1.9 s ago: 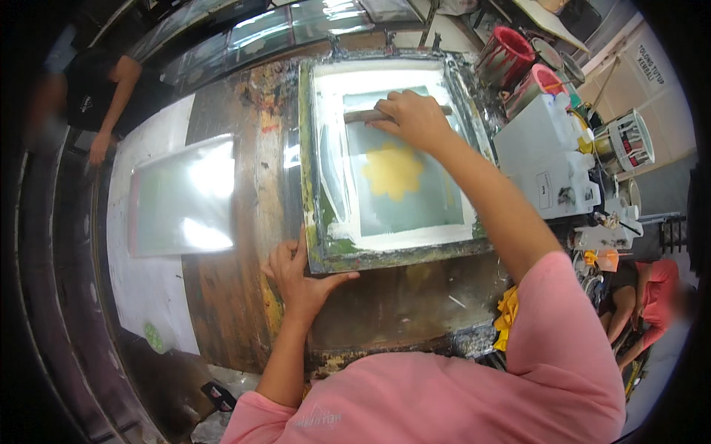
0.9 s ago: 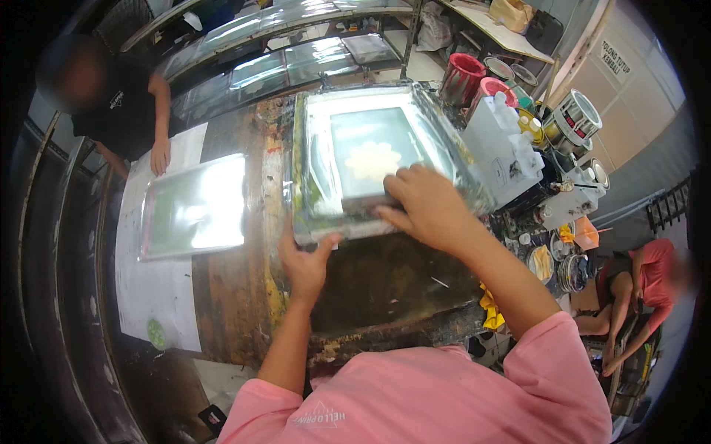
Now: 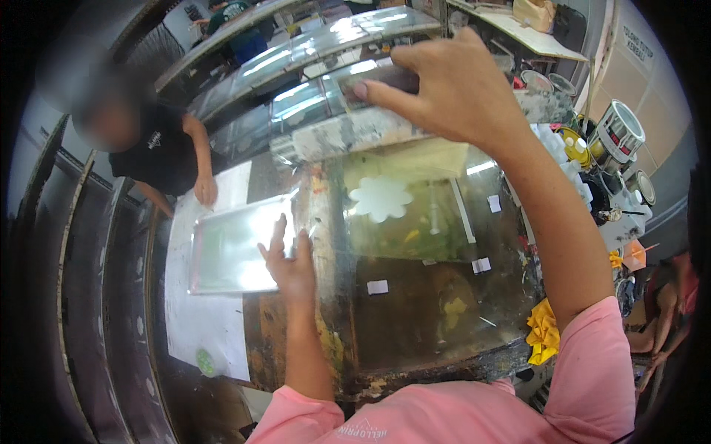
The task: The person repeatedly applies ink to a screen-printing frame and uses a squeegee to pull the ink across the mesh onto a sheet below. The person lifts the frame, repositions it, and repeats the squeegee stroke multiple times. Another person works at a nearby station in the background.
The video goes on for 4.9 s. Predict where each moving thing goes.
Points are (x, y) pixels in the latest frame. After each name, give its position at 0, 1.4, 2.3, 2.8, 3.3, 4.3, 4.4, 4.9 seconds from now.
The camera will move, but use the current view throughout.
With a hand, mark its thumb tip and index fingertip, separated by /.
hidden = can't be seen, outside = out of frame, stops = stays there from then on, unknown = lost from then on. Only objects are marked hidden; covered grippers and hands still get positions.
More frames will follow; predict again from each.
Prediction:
screen-printing frame with flower stencil: (400, 111) (393, 125) (407, 111) (404, 115) (395, 124) (420, 205) (420, 203) (425, 200)
wooden squeegee: (405, 84) (414, 89) hidden hidden hidden (426, 193) (418, 171) (422, 172)
clear plastic sheet: (372, 202) (201, 206) hidden hidden hidden hidden hidden hidden
clear plastic sheet: hidden (248, 242) (419, 222) (418, 225) (416, 224) hidden hidden hidden
left hand: (303, 231)/(284, 215) (268, 255)/(265, 259) (469, 294)/(442, 241) (473, 293)/(447, 239) (468, 279)/(445, 239) (398, 308)/(360, 277) (398, 307)/(357, 272) (393, 302)/(346, 268)
right hand: (361, 93)/(411, 75) (377, 103)/(424, 87) (354, 75)/(417, 75) (355, 74)/(416, 64) (352, 75)/(420, 68) (412, 211)/(415, 195) (402, 181)/(410, 168) (402, 184)/(416, 175)

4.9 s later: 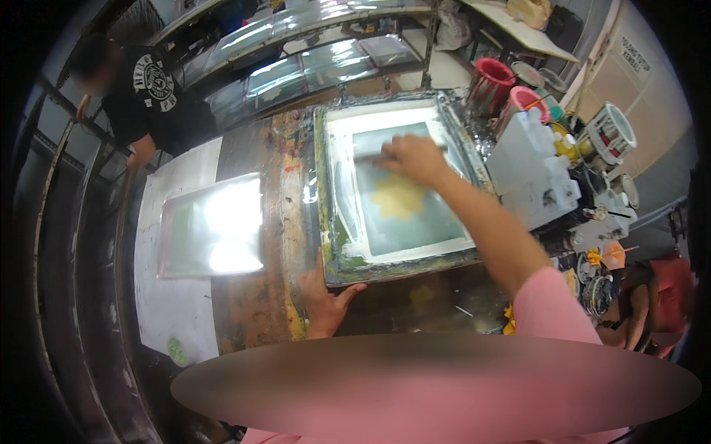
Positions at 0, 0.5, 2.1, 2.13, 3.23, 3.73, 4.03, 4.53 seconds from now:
screen-printing frame with flower stencil: (402, 183) (398, 172) (358, 97) (360, 97) (371, 106) (380, 106) (377, 108) (392, 170)
wooden squeegee: (400, 153) (412, 180) (396, 48) (393, 49) hidden hidden hidden (406, 155)
clear plastic sheet: hidden hidden (206, 239) (204, 240) (396, 207) (397, 209) (394, 209) (392, 236)
left hand: (366, 288)/(318, 251) (340, 222)/(292, 194) (243, 248)/(240, 243) (251, 247)/(248, 241) (470, 276)/(441, 219) (470, 275)/(438, 228) (472, 274)/(440, 231) (350, 223)/(317, 194)
right hand: (379, 165)/(393, 156) (389, 184)/(415, 170) (366, 60)/(404, 36) (364, 58)/(402, 33) (339, 42)/(406, 49) (332, 44)/(391, 44) (335, 49)/(407, 47) (379, 166)/(406, 139)

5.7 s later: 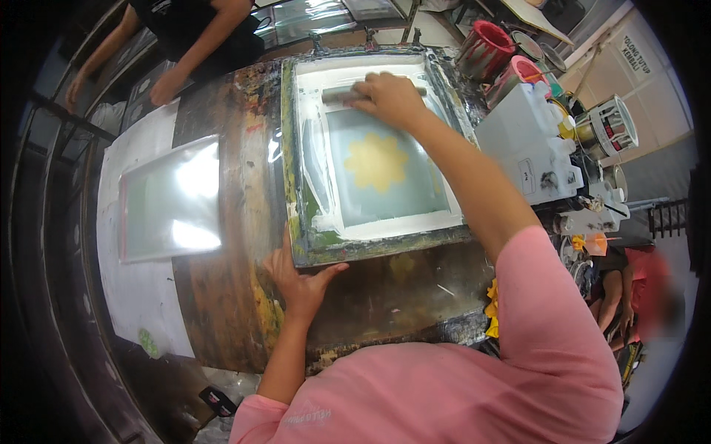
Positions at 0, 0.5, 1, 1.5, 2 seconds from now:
screen-printing frame with flower stencil: (380, 153) (389, 156) (400, 68) (369, 28) (391, 45)
wooden squeegee: (372, 95) (403, 210) (403, 11) outside (400, 3)
clear plastic sheet: hidden hidden (378, 170) (310, 154) (126, 251)
left hand: (346, 267)/(285, 227) (335, 239)/(282, 206) (341, 241)/(288, 206) (220, 192)/(203, 175) (293, 357)/(242, 347)
right hand: (349, 105)/(360, 94) (382, 221)/(399, 194) (354, 24)/(412, 16) outside (350, 7)/(416, 10)

